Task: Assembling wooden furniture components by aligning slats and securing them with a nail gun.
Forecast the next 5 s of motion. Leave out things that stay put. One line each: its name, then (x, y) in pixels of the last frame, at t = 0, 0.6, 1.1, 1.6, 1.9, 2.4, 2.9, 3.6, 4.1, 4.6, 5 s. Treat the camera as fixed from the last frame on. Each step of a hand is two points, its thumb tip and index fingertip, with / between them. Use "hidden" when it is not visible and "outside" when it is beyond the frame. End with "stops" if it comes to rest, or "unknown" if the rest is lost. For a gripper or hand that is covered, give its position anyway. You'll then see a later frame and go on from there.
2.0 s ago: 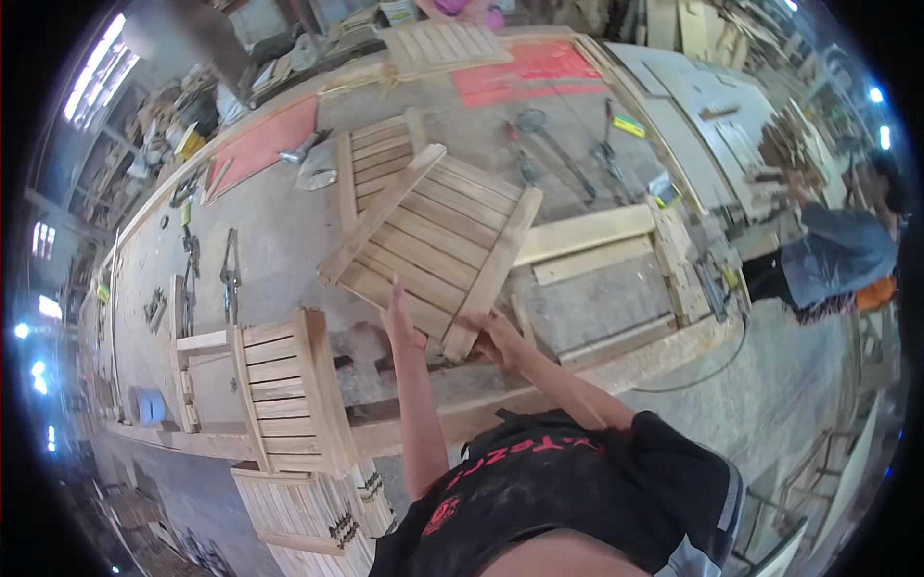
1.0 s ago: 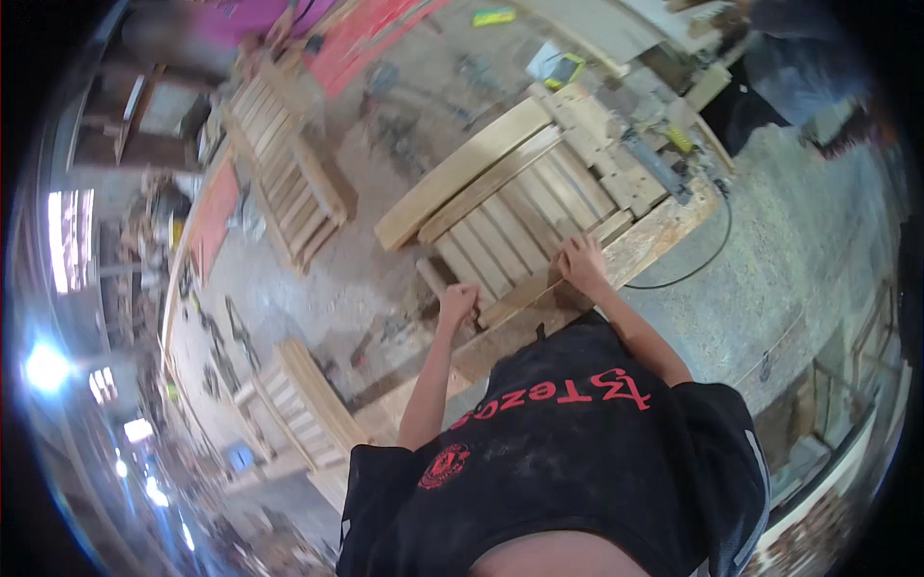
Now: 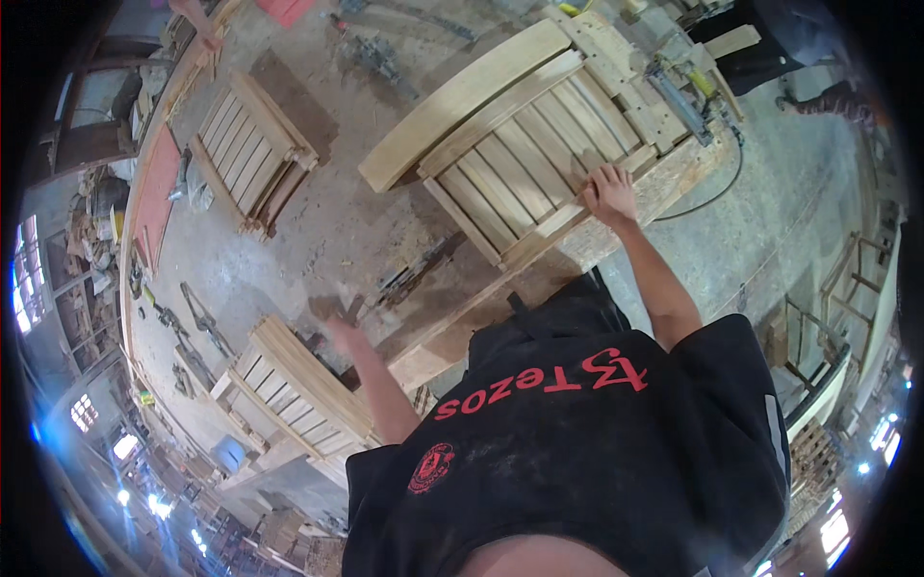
toggle clamp with red and black handle: (372, 55) (372, 55) (372, 55) (372, 55) (372, 55) (372, 55) (372, 55) (379, 60) (364, 60) (362, 71) (358, 69)
worn metal toggle clamp: (404, 278) (432, 265) (436, 260) (416, 260) (411, 265) (418, 269) (418, 278) (414, 257) (411, 262) (409, 266) (406, 269)
left hand: (337, 312)/(333, 313) (417, 279)/(420, 299) (434, 260)/(426, 271) (426, 245)/(431, 256) (405, 270)/(411, 274) (419, 285)/(421, 293) (427, 300)/(428, 306) (413, 270)/(420, 279) (416, 255)/(417, 261) (439, 248)/(439, 253) (430, 114)/(424, 125)
right hand: (591, 187)/(594, 178) (590, 188)/(595, 182) (587, 193)/(592, 187) (575, 144)/(580, 145) outside outside outside/(496, 1) (366, 43)/(384, 44) (331, 67)/(360, 79) (344, 80)/(358, 74) (346, 72)/(356, 67)

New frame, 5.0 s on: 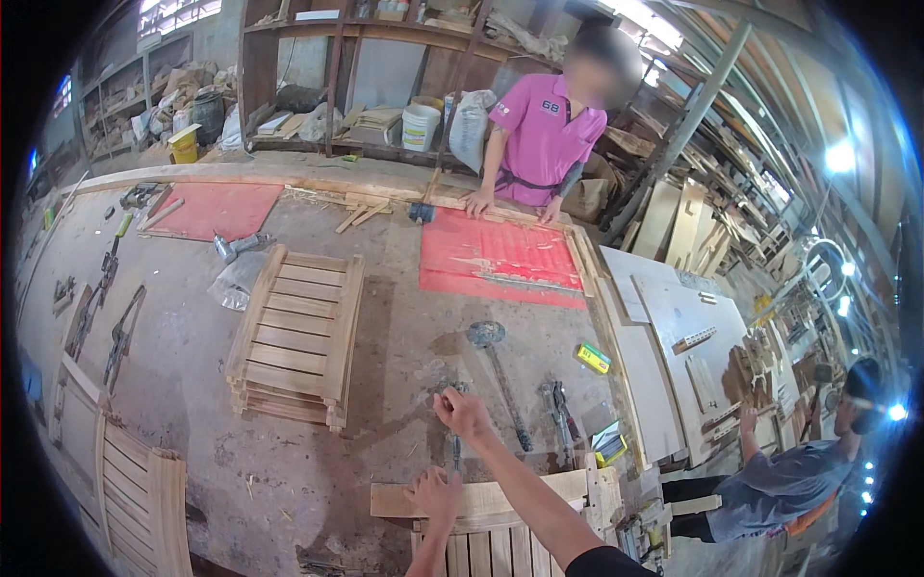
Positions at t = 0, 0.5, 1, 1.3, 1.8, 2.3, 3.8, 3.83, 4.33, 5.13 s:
yellow and grey nail gun: (647, 545) (647, 545) (647, 545) (647, 545) (647, 545) (647, 545) (647, 545) (647, 545) (647, 545) (631, 531)
worn metal toggle clamp: (335, 563) (335, 563) hidden hidden hidden hidden (337, 565) (336, 563) (318, 554) (347, 555)
left hand: (453, 476)/(440, 477) (461, 473)/(450, 476) (466, 474)/(452, 479) (401, 491)/(400, 493) (384, 567)/(376, 558) (454, 480)/(442, 471) (350, 554)/(343, 551) (347, 552)/(341, 550) (322, 535)/(319, 536) (367, 547)/(356, 546)
right hand: (440, 397)/(449, 401) (445, 387)/(454, 390) (456, 348)/(463, 354) (432, 406)/(439, 411) (439, 422)/(443, 424) (437, 421)/(440, 424) (449, 423)/(450, 427) (458, 429)/(458, 432) outside (641, 532)/(649, 524)

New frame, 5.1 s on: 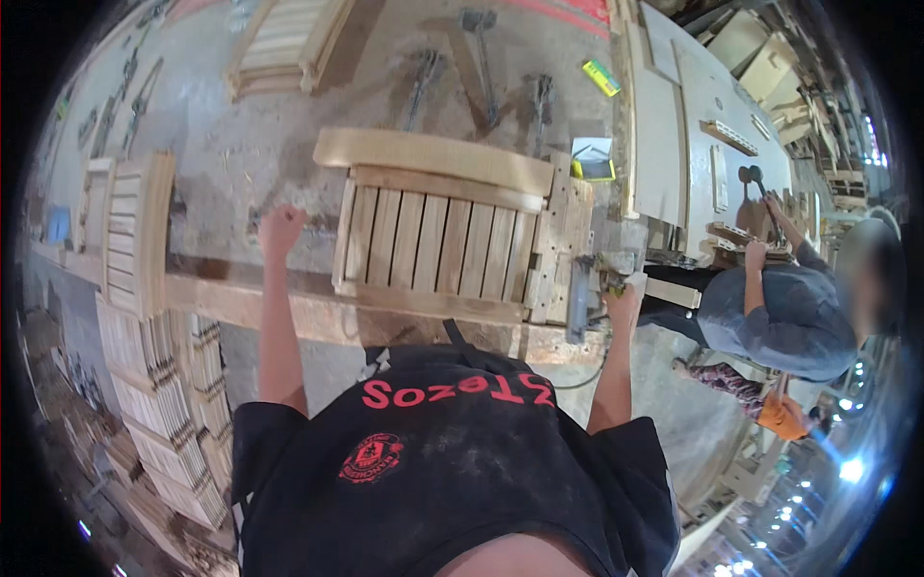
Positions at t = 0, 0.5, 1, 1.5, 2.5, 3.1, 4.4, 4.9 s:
yellow and grey nail gun: (595, 288) (561, 242) (545, 231) (479, 209) (392, 290) (385, 316) (483, 336) (514, 333)
worn metal toggle clamp: (289, 225) (293, 233) (292, 230) (282, 235) (259, 229) (257, 235) (289, 234) (284, 235)
right hand: (606, 296)/(617, 292) (559, 237)/(558, 247) (538, 224)/(540, 237) (472, 205)/(475, 215) (400, 310)/(402, 287) (401, 339)/(399, 301) (497, 358)/(499, 326) (522, 352)/(522, 326)

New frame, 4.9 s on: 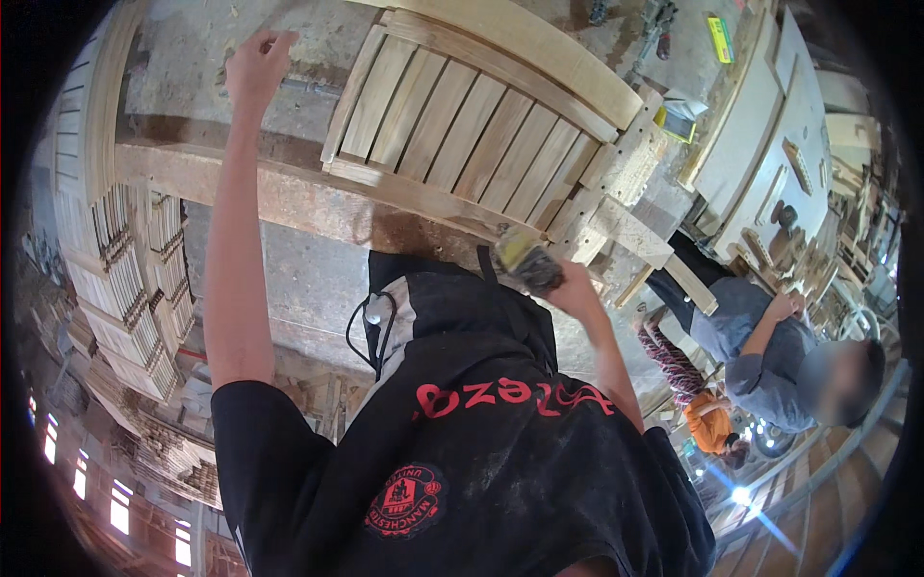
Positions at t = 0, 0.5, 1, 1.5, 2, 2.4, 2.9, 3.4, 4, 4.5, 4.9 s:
slatted wooden panel: (465, 130) (465, 130) (465, 130) (465, 130) (465, 130) (465, 130) (465, 130) (465, 130) (469, 133) (560, 202) (697, 305)
yellow and grey nail gun: (530, 261) (539, 267) (521, 259) (549, 278) (601, 268) (627, 249) stops
toggle clamp with dark handle: (654, 29) (654, 29) (654, 29) (654, 29) (654, 29) (654, 29) (660, 28) (687, 20) stops
worn metal toggle clamp: (274, 81) (274, 82) (280, 74) (283, 81) (270, 78) (235, 72) stops
left hand: (294, 33)/(286, 45) (303, 34)/(294, 43) (300, 29)/(291, 37) (297, 34)/(290, 40) (285, 43)/(274, 48) outside unknown
right hand: (533, 289)/(541, 258) (547, 287)/(557, 256) (528, 288)/(537, 250) (553, 297)/(562, 269) (595, 276)/(596, 270) (630, 142)/(626, 144) (658, 51)/(646, 49) unknown

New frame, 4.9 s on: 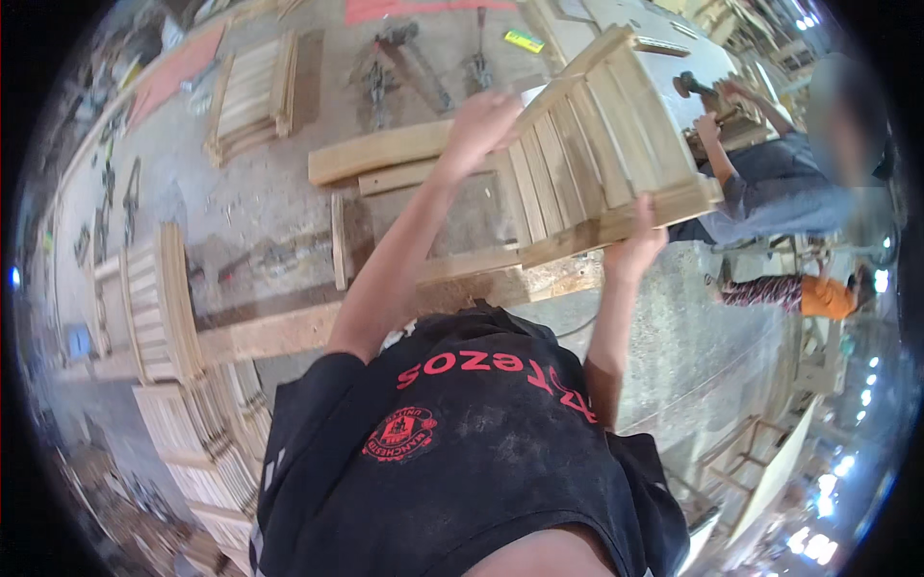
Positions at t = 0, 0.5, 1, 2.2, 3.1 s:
slatted wooden panel: (599, 151) (525, 120) (437, 133) (408, 178) (432, 192)
left hand: (523, 98)/(514, 108) (356, 77)/(382, 82) (341, 160)/(295, 132) (329, 164)/(337, 141) (375, 215)/(384, 202)
right hand: (644, 196)/(644, 188) (656, 190)/(648, 167) (427, 121)/(430, 106) (609, 283)/(602, 282) (429, 69)/(438, 60)

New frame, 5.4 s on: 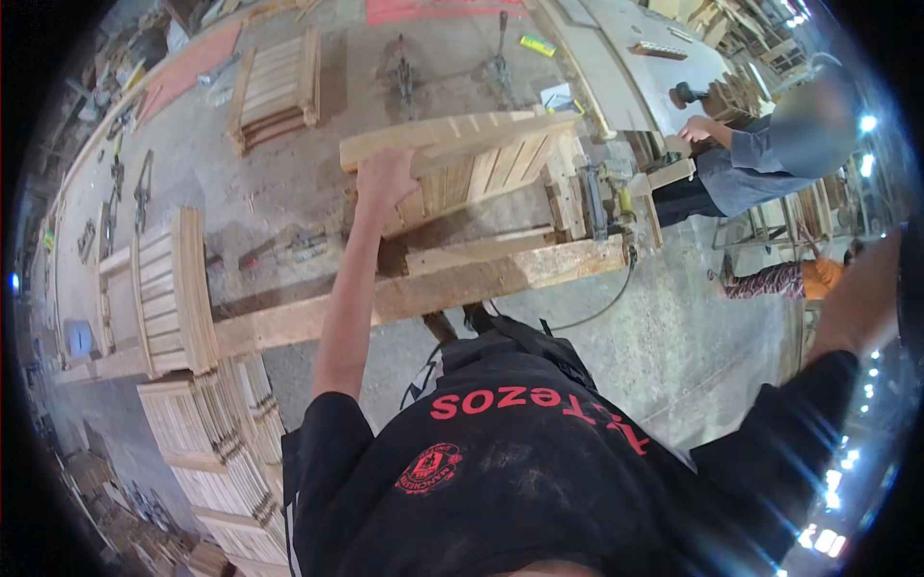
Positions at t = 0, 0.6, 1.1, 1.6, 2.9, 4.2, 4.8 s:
slatted wooden panel: (469, 166) (481, 157) (457, 144) (447, 128) (462, 126) stops
dark rubber mallet: hidden (833, 154) (824, 143) (787, 150) (463, 32) (445, 43) (445, 43)
left hand: (418, 179)/(417, 150) (410, 166)/(410, 154) (386, 149)/(384, 128) (390, 124)/(390, 101) (398, 155)/(389, 130) (402, 157)/(384, 141) (417, 147)/(408, 130)
right hand: (854, 179)/(856, 176) (828, 97)/(814, 98) (810, 113)/(780, 104) (747, 130)/(741, 138) (473, 55)/(477, 57) (601, 152)/(596, 143) (702, 87)/(686, 75)

